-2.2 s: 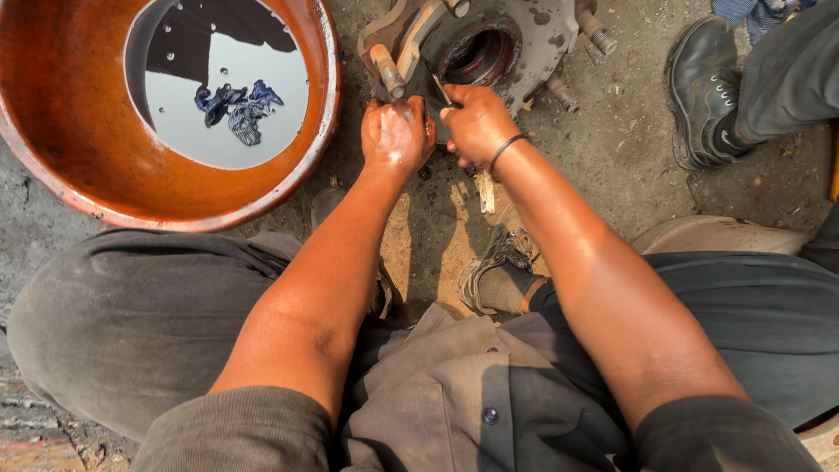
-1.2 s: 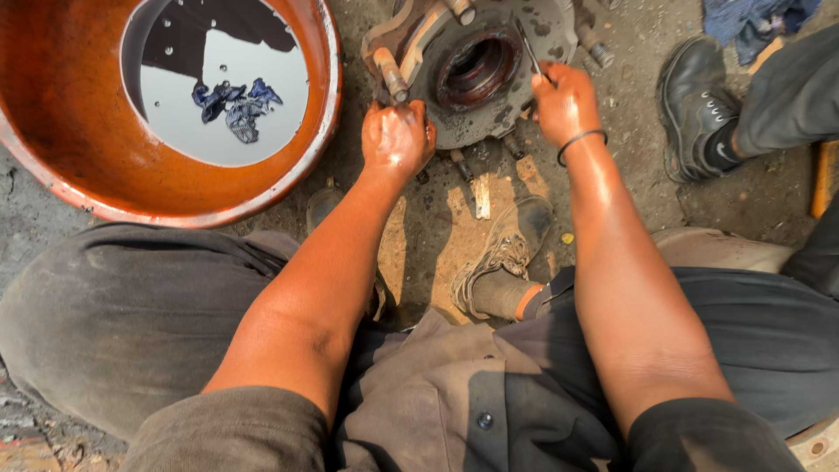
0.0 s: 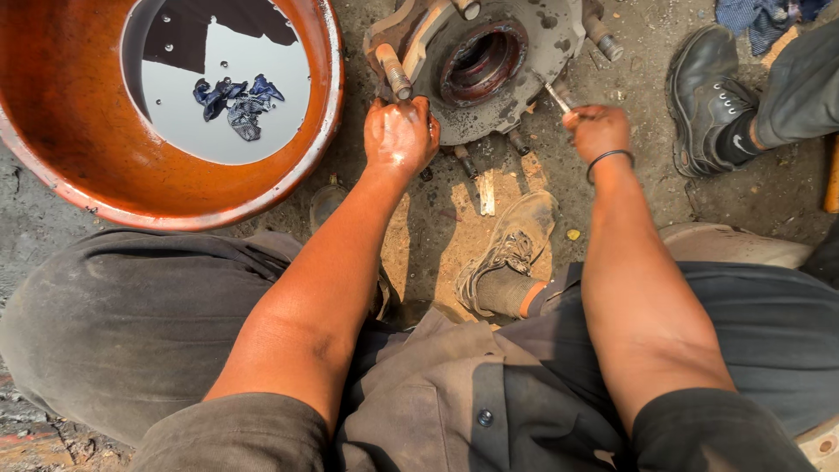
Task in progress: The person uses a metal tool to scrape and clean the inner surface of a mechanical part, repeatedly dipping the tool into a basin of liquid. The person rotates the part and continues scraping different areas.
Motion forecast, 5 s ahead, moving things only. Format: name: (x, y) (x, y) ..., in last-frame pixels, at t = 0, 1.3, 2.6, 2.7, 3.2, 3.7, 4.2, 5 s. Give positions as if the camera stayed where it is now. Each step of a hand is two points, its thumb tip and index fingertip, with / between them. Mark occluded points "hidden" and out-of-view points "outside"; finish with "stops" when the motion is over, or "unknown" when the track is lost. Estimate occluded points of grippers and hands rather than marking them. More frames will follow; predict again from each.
thin metal scraper tool: (557, 98) (557, 109) (488, 141) (538, 115) (447, 121) (446, 121) (452, 106) (527, 114)
right hand: (569, 105)/(577, 101) (565, 124)/(576, 121) (479, 146)/(495, 142) (531, 134)/(538, 148) (450, 148)/(460, 163) (451, 143)/(457, 165) (452, 122)/(463, 148) (519, 117)/(517, 143)

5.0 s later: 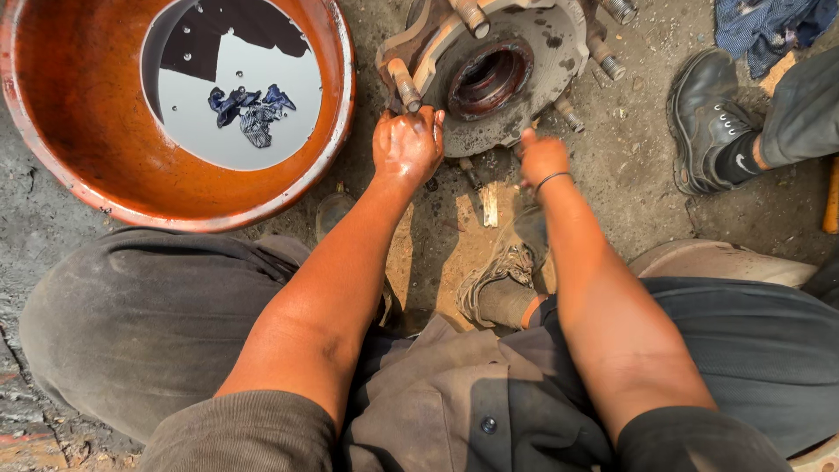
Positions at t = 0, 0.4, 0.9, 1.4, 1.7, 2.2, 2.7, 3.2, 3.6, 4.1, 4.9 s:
thin metal scraper tool: (531, 128) (512, 138) (544, 90) (489, 77) (562, 81) (545, 51) (548, 74) (556, 56) (548, 44) (545, 34) (541, 38)
right hand: (523, 131)/(520, 157) (511, 156)/(518, 173) (530, 101)/(545, 113) (498, 94)/(511, 105) (560, 81)/(575, 93) (547, 68)/(567, 79) (546, 86)/(570, 94) (571, 81)/(581, 48) (576, 50)/(578, 29) (571, 36)/(567, 36) (558, 46)/(568, 31)

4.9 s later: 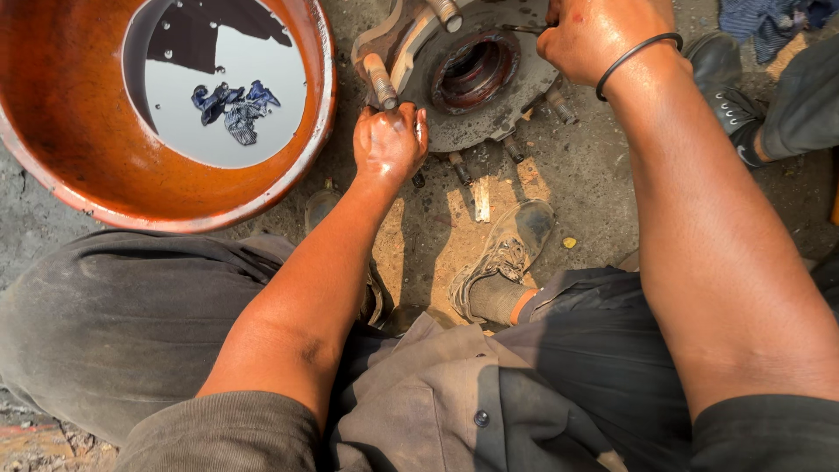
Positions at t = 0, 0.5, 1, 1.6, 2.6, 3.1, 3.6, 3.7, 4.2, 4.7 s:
thin metal scraper tool: (527, 29) (526, 21) (528, 25) (520, 26) (533, 24) (538, 23) hidden hidden hidden (555, 6)
right hand: (544, 36)/(554, 21) (541, 38)/(551, 26) (548, 35)/(562, 23) (538, 30)/(549, 24) (544, 66)/(549, 55) (585, 18)/(582, 25) (575, 13)/(578, 18) (572, 16)/(573, 17) (564, 18)/(569, 10) (572, 14)/(575, 10)

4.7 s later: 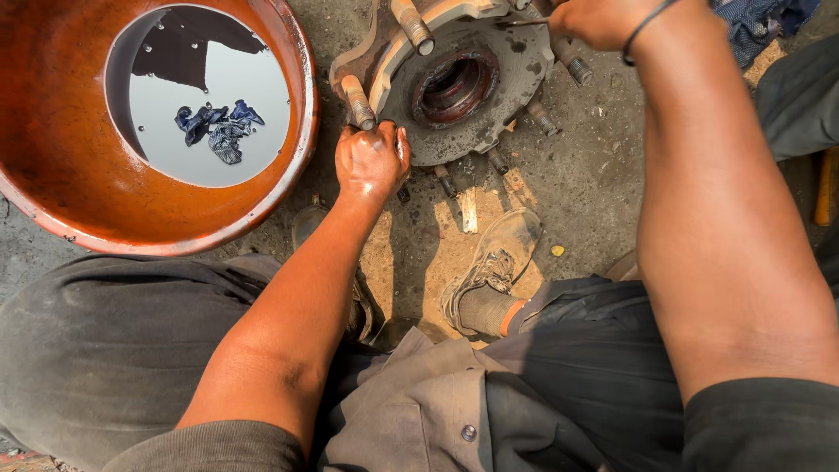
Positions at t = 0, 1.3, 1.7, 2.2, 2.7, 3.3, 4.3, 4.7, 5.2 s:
thin metal scraper tool: (528, 22) (508, 36) (526, 37) (502, 58) (460, 72) (460, 87) (449, 75) (469, 75) (475, 77)
left hand: (400, 128)/(388, 145) (398, 134)/(389, 146) (400, 130)/(388, 145) (401, 130)/(392, 144) (409, 132)/(397, 148) (417, 139)/(405, 143) (476, 115)/(472, 91) (486, 113)/(486, 87) (495, 108)/(492, 83)
right hand: (545, 30)/(548, 26) (539, 45)/(546, 36) (541, 44)/(546, 40) (528, 63)/(537, 47) (473, 112)/(472, 96) (471, 116)/(477, 96) (473, 111)/(485, 97) (475, 114)/(488, 108) (481, 104)/(491, 102)

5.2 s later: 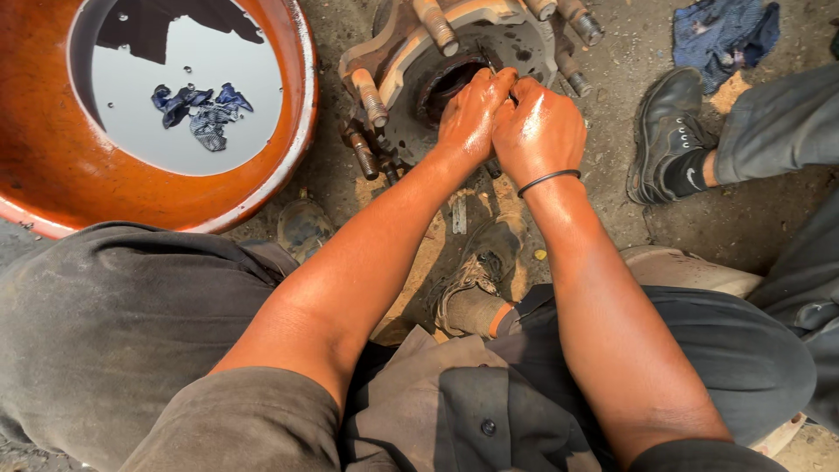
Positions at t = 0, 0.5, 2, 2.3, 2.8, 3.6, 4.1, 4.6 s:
thin metal scraper tool: (496, 72) (516, 79) (482, 112) (544, 85) (498, 71) (539, 87) (498, 73) (492, 80)
left hand: (510, 104)/(508, 80) (528, 104)/(528, 81) (495, 115)/(491, 97) (543, 97)/(541, 82) (513, 104)/(512, 89) (531, 98)/(526, 87) (512, 104)/(505, 95) (506, 107)/(503, 95)
right hand: (502, 98)/(510, 98) (520, 91)/(529, 82) (493, 112)/(502, 100) (538, 90)/(546, 79) (512, 101)/(521, 88) (530, 89)/(537, 79) (514, 103)/(524, 92) (507, 107)/(517, 94)

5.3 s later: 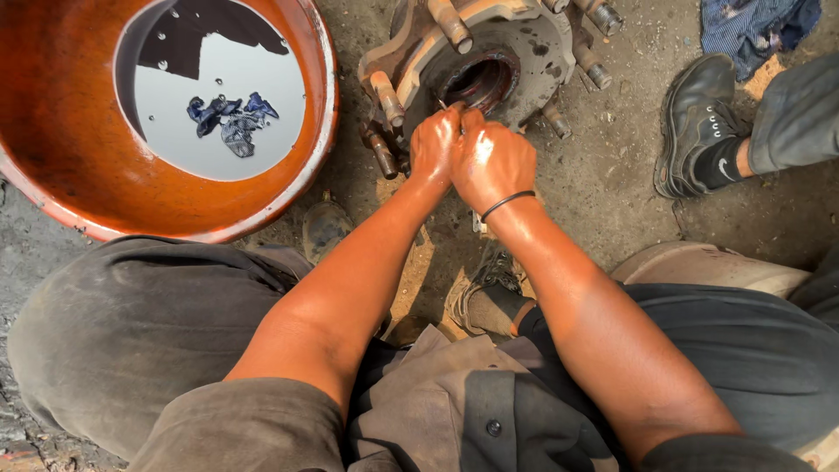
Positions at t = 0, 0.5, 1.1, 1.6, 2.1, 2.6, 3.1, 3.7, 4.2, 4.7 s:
thin metal scraper tool: (446, 109) (451, 111) (465, 100) (462, 93) (529, 88) (528, 102) (528, 100) (561, 101) (529, 106) (514, 99)
left hand: (473, 117)/(466, 111) (484, 120)/(473, 123) (490, 107)/(484, 103) (499, 106)/(481, 104) (525, 133)/(525, 86) (509, 141)/(526, 90) (519, 146)/(527, 102) (539, 148)/(554, 81) (523, 137)/(529, 85) (510, 113)/(515, 86)
right hand: (461, 126)/(474, 122) (466, 133)/(477, 130) (481, 113)/(494, 115) (482, 121)/(494, 118) (529, 110)/(536, 106) (526, 115)/(531, 114) (529, 122)/(530, 123) (550, 102)/(551, 103) (525, 110)/(533, 111) (515, 109)/(524, 113)

